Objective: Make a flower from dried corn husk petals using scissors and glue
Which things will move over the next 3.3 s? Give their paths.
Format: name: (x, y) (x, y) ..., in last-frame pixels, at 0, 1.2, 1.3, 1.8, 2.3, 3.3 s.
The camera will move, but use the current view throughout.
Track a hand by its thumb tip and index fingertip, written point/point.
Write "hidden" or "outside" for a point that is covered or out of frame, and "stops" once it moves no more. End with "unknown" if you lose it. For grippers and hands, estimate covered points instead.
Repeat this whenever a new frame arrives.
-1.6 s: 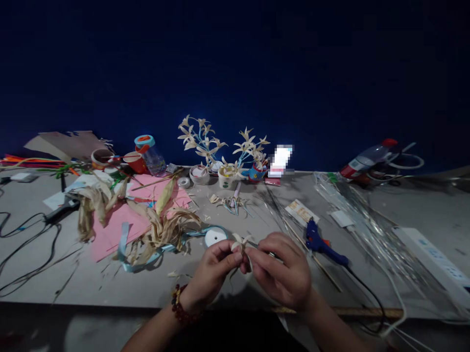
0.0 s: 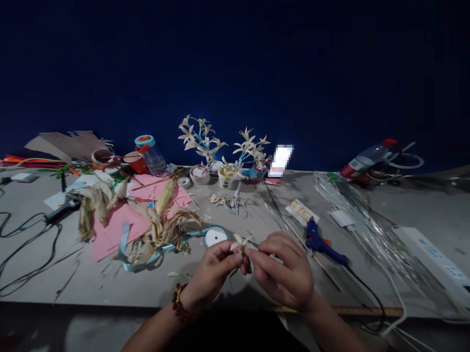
four-petal corn husk flower: (242, 245) (244, 258) (244, 260) (245, 263) (247, 269) (213, 255)
left hand: (244, 253)/(240, 263) (239, 254)/(248, 259) (240, 257)/(248, 260) (242, 265)/(249, 268) (246, 268)/(251, 272) (214, 255)/(217, 257)
right hand: (260, 258)/(246, 255) (257, 261)/(256, 266) (250, 266)/(246, 257) (246, 266)/(243, 265) (247, 266)/(248, 271) (261, 245)/(257, 245)

